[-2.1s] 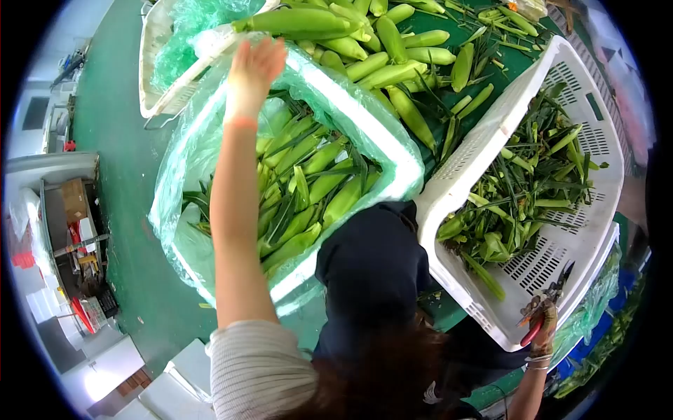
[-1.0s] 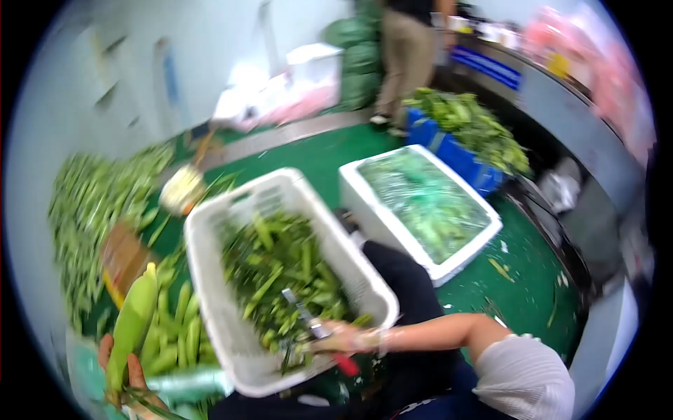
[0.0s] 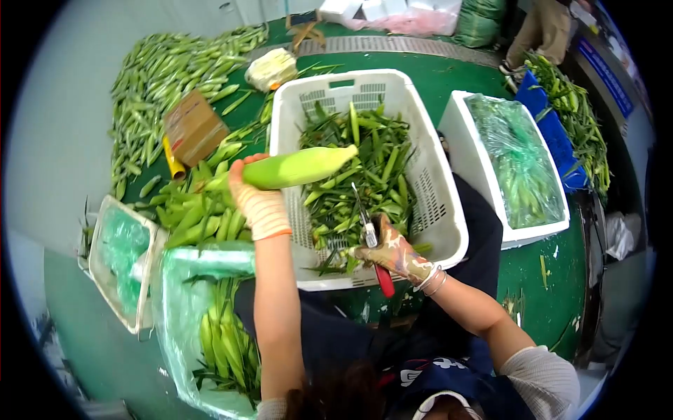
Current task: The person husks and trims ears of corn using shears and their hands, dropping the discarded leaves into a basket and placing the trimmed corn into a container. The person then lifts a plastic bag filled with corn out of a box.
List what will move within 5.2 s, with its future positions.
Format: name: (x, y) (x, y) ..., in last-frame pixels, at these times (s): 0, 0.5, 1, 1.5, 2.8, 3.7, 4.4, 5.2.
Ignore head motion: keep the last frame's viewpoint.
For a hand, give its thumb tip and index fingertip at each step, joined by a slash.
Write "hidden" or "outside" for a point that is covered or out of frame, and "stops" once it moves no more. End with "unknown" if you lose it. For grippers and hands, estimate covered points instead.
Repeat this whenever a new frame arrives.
red-handled shears: (371, 237) (365, 232) (390, 217) (365, 237) (385, 203) (387, 232) (329, 237) (404, 189)
green ear of corn: (294, 168) (286, 185) (313, 202) (323, 207) (296, 224) (197, 232) stops
green ear of corn: hidden hidden hidden hidden hidden (220, 351) (222, 226) (372, 175)
left hand: (235, 159)/(245, 162) (232, 176)/(236, 179) (295, 162)/(302, 158) (332, 188)/(328, 180) (294, 234)/(304, 220) (231, 348)/(231, 357) (221, 266)/(207, 251) (324, 147)/(346, 119)
right hand: (353, 252)/(368, 228) (343, 246)/(354, 216) (368, 232)/(370, 218) (351, 251)/(373, 223) (371, 226)/(369, 219) (387, 246)/(389, 246) (323, 258)/(327, 213) (385, 204)/(388, 188)

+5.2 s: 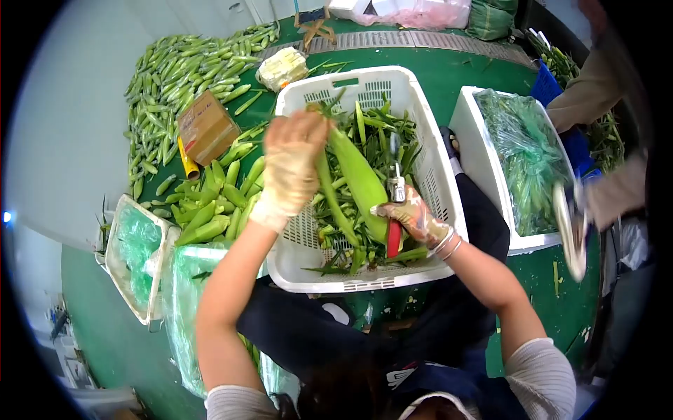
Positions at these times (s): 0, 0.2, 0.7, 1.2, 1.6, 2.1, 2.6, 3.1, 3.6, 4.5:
red-handled shears: (396, 194) (398, 202) (396, 219) (405, 224) (396, 228) (400, 240) (332, 272) (366, 228) (396, 191) (380, 231)
green ear of corn: (360, 181) (372, 176) (341, 216) (208, 188) hidden hidden hidden hidden hidden hidden
green ear of corn: hidden hidden hidden hidden (247, 348) (263, 351) (171, 268) (288, 217) (331, 203) (297, 202)
left hand: (309, 153)/(328, 125) (347, 184)/(338, 169) (351, 222)/(344, 203) (193, 192)/(191, 185) (168, 274)/(177, 268) (269, 349)/(266, 361) (202, 289)/(178, 269) (265, 227)/(268, 203) (292, 186)/(305, 158) (303, 171)/(299, 174)
right hand: (375, 211)/(380, 193) (371, 213)/(386, 191) (379, 238)/(381, 216) (404, 228)/(397, 243) (398, 232)/(397, 241) (398, 259)/(400, 241) (321, 298)/(332, 263) (352, 237)/(351, 241) (376, 207)/(381, 211) (372, 251)/(388, 221)

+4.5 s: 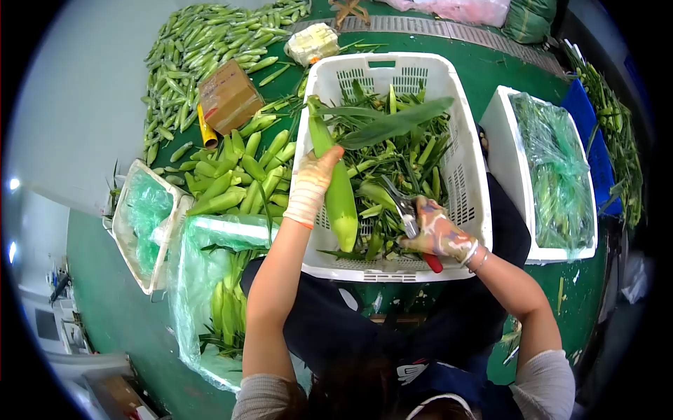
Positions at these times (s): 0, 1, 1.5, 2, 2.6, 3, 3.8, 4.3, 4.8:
red-handled shears: (409, 223) (413, 209) (440, 218) (439, 220) (443, 236) (432, 251) (387, 209) (396, 207) (412, 227)
green ear of corn: (333, 184) (340, 217) (210, 162) hidden hidden hidden hidden hidden hidden
green ear of corn: hidden hidden hidden hidden (231, 292) (156, 231) (338, 173) (341, 180) (338, 196)
long corn husk leaf: (276, 245) (276, 245) (276, 245) (276, 245) (282, 221) (206, 214) hidden hidden hidden
left hand: (337, 150)/(330, 153) (369, 197)/(373, 203) (201, 168)/(200, 164) (236, 278)/(238, 280) (236, 278)/(227, 268) (146, 245)/(160, 207) (312, 148)/(321, 157) (350, 200)/(338, 173) (341, 218)/(357, 195)
right hand: (399, 243)/(418, 213) (399, 231)/(390, 202) (437, 224)/(431, 234) (435, 219)/(435, 225) (437, 253)/(439, 236) (421, 280)/(429, 245) (379, 225)/(396, 207) (376, 228)/(381, 205) (397, 250)/(393, 236)

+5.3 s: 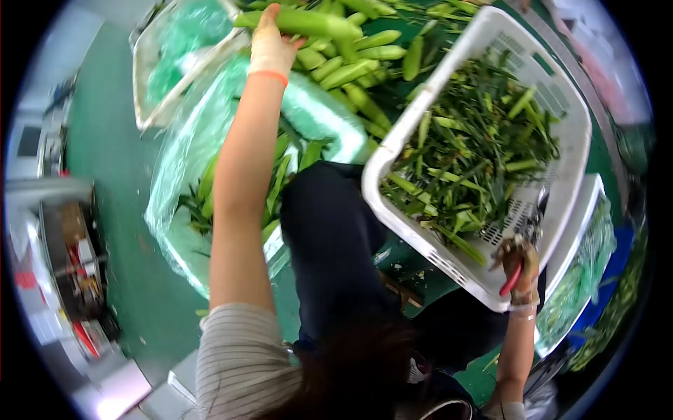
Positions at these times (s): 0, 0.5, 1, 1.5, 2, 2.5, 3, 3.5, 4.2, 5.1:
red-handled shears: (528, 236) (502, 235) (488, 264) (547, 240) (557, 262) (552, 273) (506, 255) (511, 249) (569, 199) (513, 232)
green ear of corn: hidden (304, 174) (227, 134) (508, 149) (518, 191) (513, 236) (501, 108) (511, 119) (456, 93) hidden
left hand: (275, 10)/(281, 10) (310, 162)/(299, 156) (217, 116)/(230, 107) (523, 181)/(517, 117) (525, 210)/(530, 183) (510, 257)/(521, 240) (484, 35)/(488, 50) (517, 52)/(518, 71) (431, 23)/(441, 41) (255, 170)/(254, 166)
right hand: (528, 239)/(510, 240) (502, 236)/(494, 237) (469, 280)/(489, 248) (527, 259)/(551, 217) (540, 276)/(535, 266) (540, 298)/(532, 285) (493, 267)/(503, 247) (497, 244)/(495, 245) (558, 185)/(559, 189) (501, 238)/(511, 222)

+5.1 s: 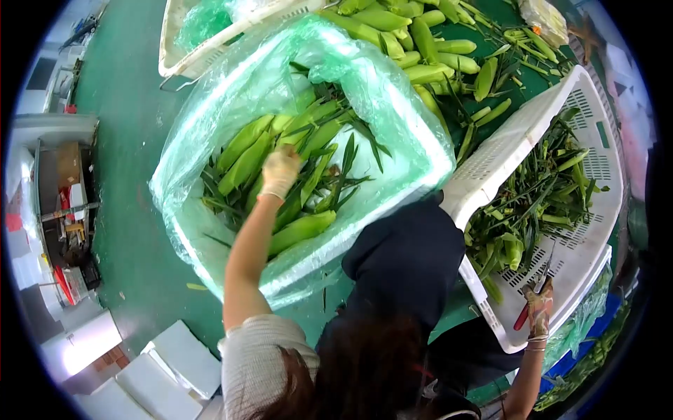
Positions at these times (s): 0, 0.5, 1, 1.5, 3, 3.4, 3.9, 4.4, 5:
red-handled shears: (539, 286) (538, 314) (518, 296) (566, 282) (560, 289) (582, 298) (630, 290) (607, 237) (559, 264)
green ear of corn: (292, 142) (307, 124) (463, 28) (539, 137) (511, 202) (511, 232) (544, 245) (392, 22) (354, 15)
left hand: (297, 154)/(296, 149) (325, 121)/(322, 116) outside (591, 131)/(579, 126) (561, 275)/(568, 244) (563, 305)/(566, 292) (583, 311)/(605, 280) outside/(336, 3) (331, 113)/(329, 114)
right hand: (529, 289)/(540, 275) (525, 318)/(542, 305) (497, 310)/(532, 282) (555, 288)/(564, 276) (546, 305)/(555, 277) (576, 300)/(571, 295) (627, 278)/(625, 270) (607, 232)/(603, 230) (551, 267)/(566, 256)

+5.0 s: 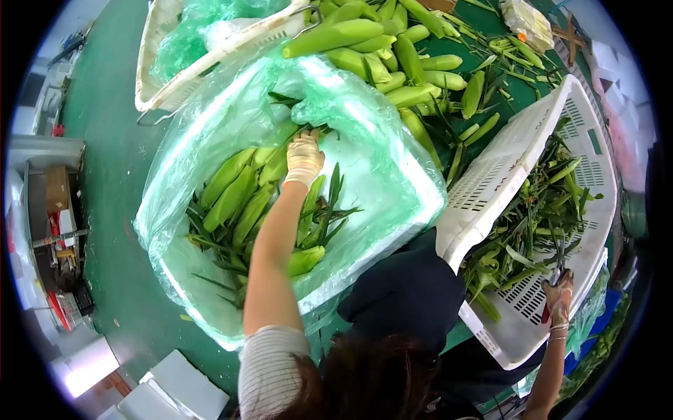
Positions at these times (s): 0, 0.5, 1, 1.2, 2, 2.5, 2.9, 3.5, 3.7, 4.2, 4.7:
red-handled shears: (555, 279) (551, 311) (531, 319) (559, 308) (561, 304) (551, 321) (532, 313) (553, 344) (552, 349) (546, 317) (529, 301)
green ear of corn: (282, 157) (266, 163) (573, 147) (574, 198) (573, 263) (575, 291) (552, 248) (564, 282) (574, 314) (458, 53) hidden
left hand: (314, 144)/(312, 145) (258, 154)/(252, 138) (529, 29)/(547, 55) (577, 112)/(568, 118) (618, 193)/(593, 180) (625, 255)/(606, 238) (552, 264)/(559, 236) (554, 306)/(568, 271) (571, 336)/(576, 302) (441, 15)/(441, 17) (282, 122)/(281, 113)
right hand: (547, 284)/(562, 270) (535, 321)/(560, 300) (515, 330)/(548, 302) (549, 313)/(573, 288) (547, 316)/(555, 302) (542, 330)/(546, 309) (522, 327)/(544, 292) (541, 354)/(540, 344) (538, 364)/(543, 344) (547, 320)/(534, 309) (535, 297)/(526, 298)

